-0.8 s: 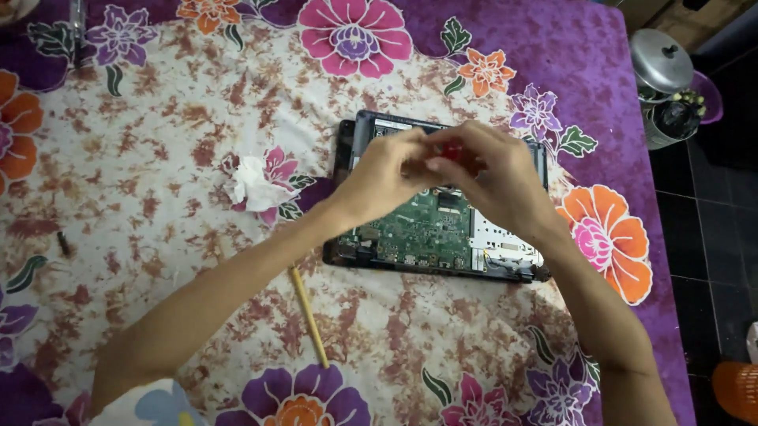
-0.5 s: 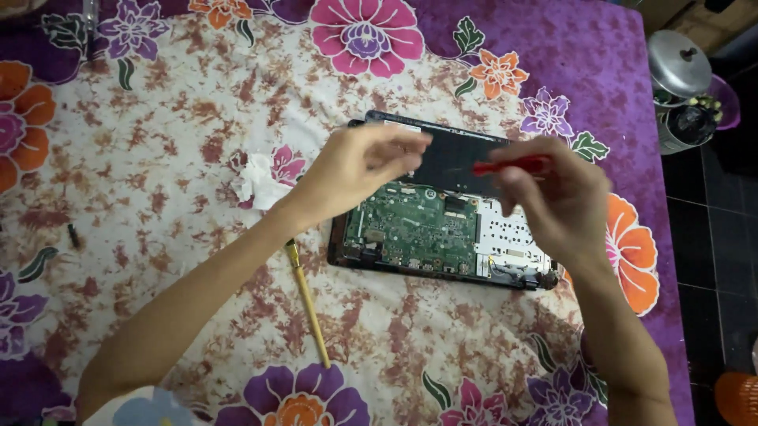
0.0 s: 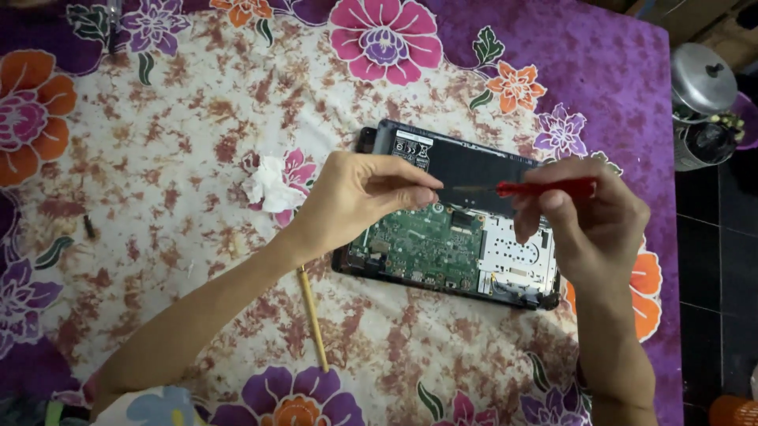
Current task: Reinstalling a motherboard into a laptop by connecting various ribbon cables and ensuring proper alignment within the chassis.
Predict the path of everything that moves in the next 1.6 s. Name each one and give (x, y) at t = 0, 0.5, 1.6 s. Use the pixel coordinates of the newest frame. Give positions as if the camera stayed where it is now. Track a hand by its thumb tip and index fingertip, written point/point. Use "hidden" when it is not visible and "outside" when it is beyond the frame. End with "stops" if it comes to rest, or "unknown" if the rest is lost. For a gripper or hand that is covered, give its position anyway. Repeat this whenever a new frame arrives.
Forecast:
red-handled screwdriver: (527, 189) (549, 186) (554, 199)
left hand: (428, 204)/(436, 186) (446, 162)/(456, 149) (463, 177)/(469, 168)
right hand: (546, 193)/(534, 181) (568, 201)/(565, 185) (569, 218)/(570, 197)

